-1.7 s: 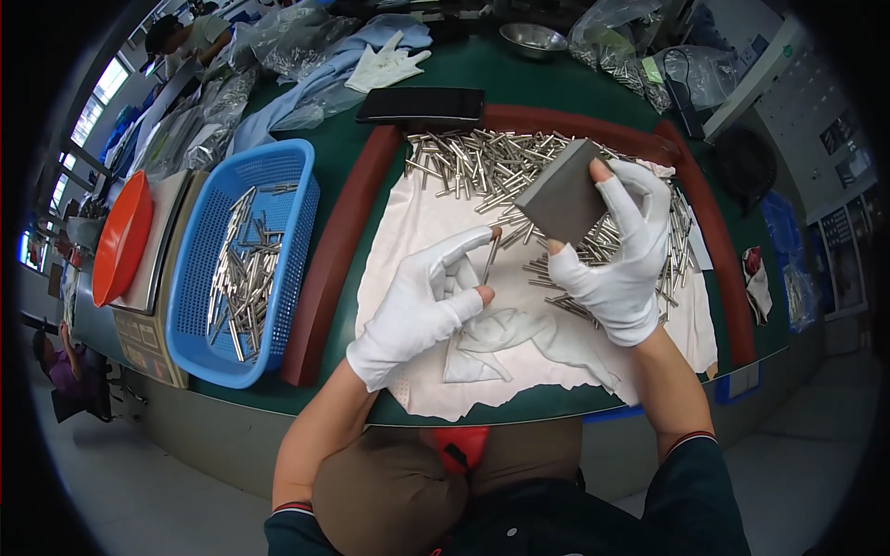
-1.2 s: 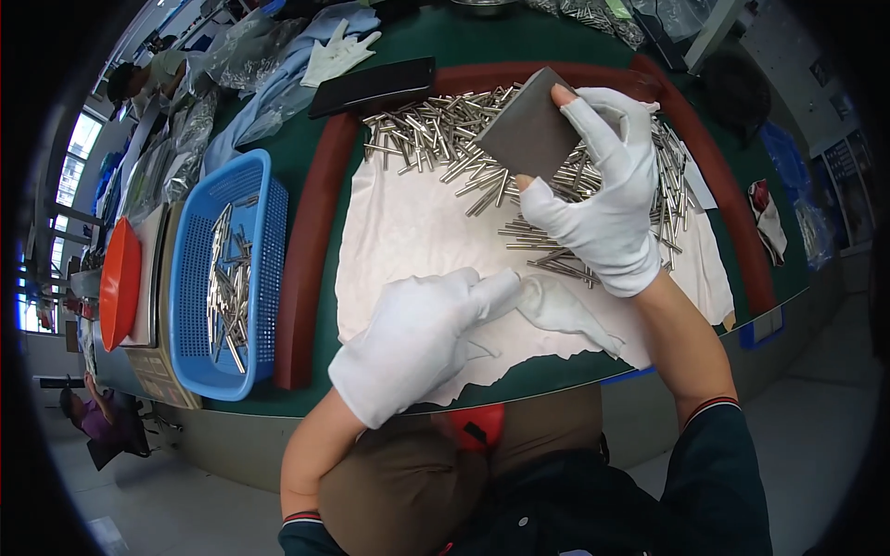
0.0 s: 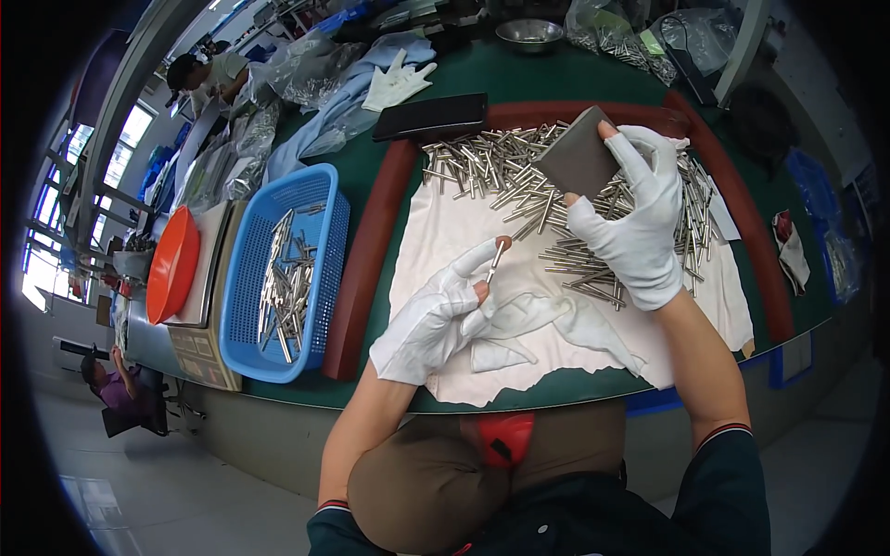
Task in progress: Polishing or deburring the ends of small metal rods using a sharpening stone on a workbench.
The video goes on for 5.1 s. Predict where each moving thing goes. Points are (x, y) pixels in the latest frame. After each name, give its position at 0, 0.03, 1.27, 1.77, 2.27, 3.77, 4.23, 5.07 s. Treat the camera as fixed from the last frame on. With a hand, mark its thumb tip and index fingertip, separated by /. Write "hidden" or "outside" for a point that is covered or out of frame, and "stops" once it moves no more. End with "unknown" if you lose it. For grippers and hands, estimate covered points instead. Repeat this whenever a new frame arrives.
dark grey sharpening stone: (578, 154) (579, 154) (577, 157) (584, 149) (600, 138) (536, 212) stops
small metal rod: (494, 263) (494, 263) (497, 265) (272, 275) hidden hidden hidden hidden
left hand: (487, 294)/(503, 242) (487, 294)/(503, 242) (500, 291)/(502, 243) (275, 284)/(262, 248) (517, 224)/(509, 221) (501, 263)/(496, 210) (509, 275)/(497, 212) (509, 276)/(508, 218)
right hand: (576, 197)/(599, 128) (576, 196)/(599, 127) (572, 198)/(596, 130) (578, 187)/(604, 122) (592, 172)/(623, 112) (555, 257)/(543, 176) stops

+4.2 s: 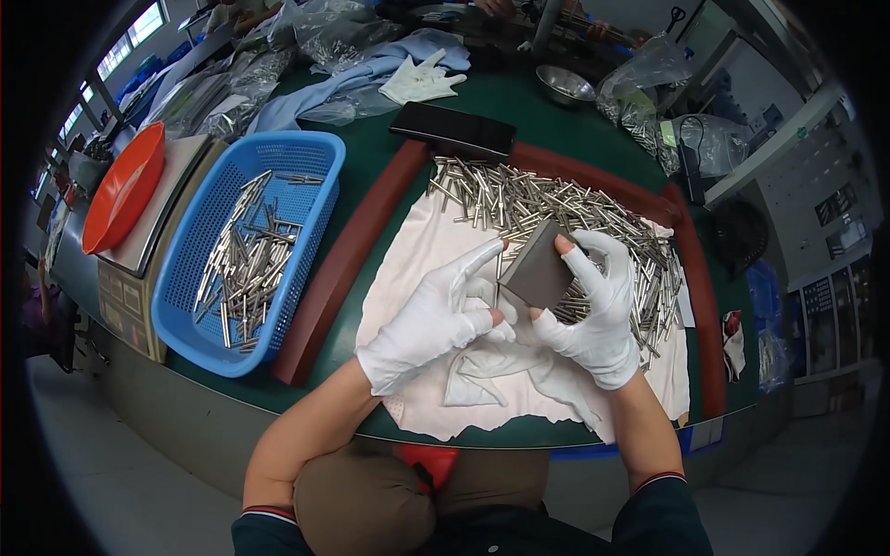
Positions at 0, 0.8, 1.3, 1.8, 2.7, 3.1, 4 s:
small metal rod: (498, 279) (503, 283) (511, 303) (507, 305) (499, 285) (501, 299) (501, 297)
left hand: (503, 317)/(497, 249) (510, 319)/(507, 258) (519, 329)/(522, 276) (512, 336)/(520, 278) (503, 325)/(501, 258) (510, 331)/(511, 267) (505, 326)/(506, 266)

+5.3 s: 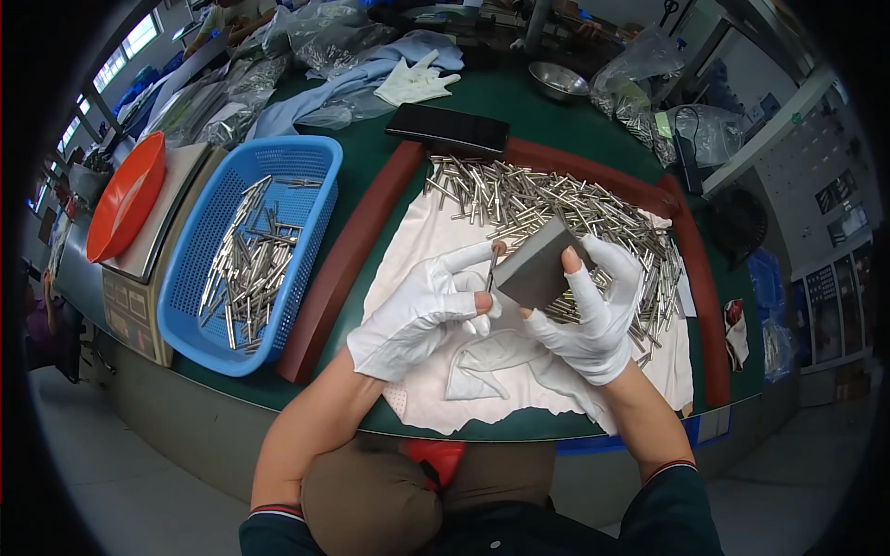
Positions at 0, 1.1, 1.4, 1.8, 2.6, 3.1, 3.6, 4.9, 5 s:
small metal rod: (491, 271) (499, 285) (495, 280) (502, 292) (509, 298) (496, 276) stops
left hand: (496, 304)/(503, 251) (497, 306)/(511, 267) (492, 302)/(508, 258) (494, 309)/(512, 267) (506, 317)/(516, 271) (491, 300)/(504, 252) (501, 308)/(509, 261) (489, 300)/(497, 252) (489, 300)/(496, 252)
right hand: (530, 302)/(561, 245) (524, 304)/(558, 234) (529, 305)/(563, 230) (527, 307)/(560, 231) (532, 300)/(572, 226) (534, 306)/(567, 231) stops

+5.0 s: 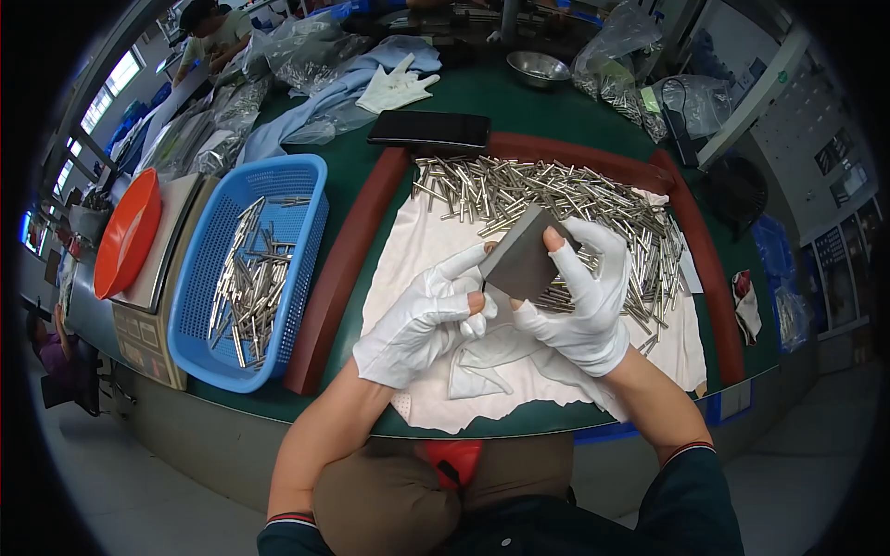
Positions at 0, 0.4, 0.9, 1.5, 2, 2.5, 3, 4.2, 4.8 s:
dark grey sharpening stone: (524, 256) (523, 260) (520, 262) (522, 261) (550, 234) (572, 210) (576, 202) (593, 193) (589, 194)
small metal rod: (485, 277) (490, 283) (488, 289) (489, 282) (482, 266) (491, 313) hidden hidden hidden
left hand: (481, 297)/(489, 247) (495, 310)/(487, 256) (494, 317)/(490, 263) (489, 309)/(484, 252) (487, 304)/(481, 240) (470, 346)/(504, 282) (475, 368)/(513, 340) (355, 250)/(361, 238) (494, 259)/(488, 255)
right hand: (528, 295)/(547, 222) (530, 301)/(535, 224) (531, 301)/(533, 229) (533, 299)/(534, 231) (554, 276)/(573, 202) (561, 250)/(592, 188) (569, 239)/(600, 178) (584, 228)/(621, 170) (577, 231)/(618, 174)

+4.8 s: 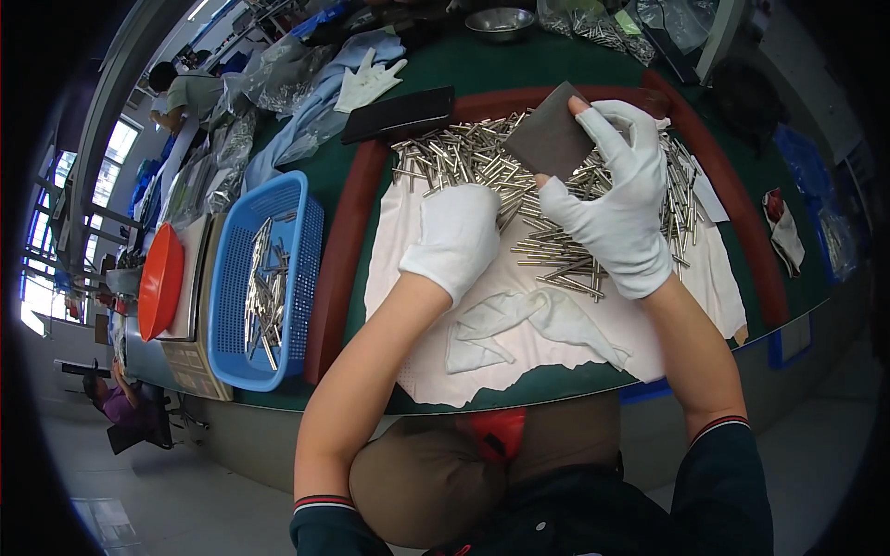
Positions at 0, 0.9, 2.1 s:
dark grey sharpening stone: (549, 133) (554, 150) (504, 209)
small metal rod: hidden (468, 214) (474, 236)
left hand: (487, 223)/(483, 221) (464, 242)/(473, 187) (479, 277)/(471, 216)
right hand: (551, 176)/(573, 102) (567, 185)/(564, 112) (529, 256)/(506, 171)

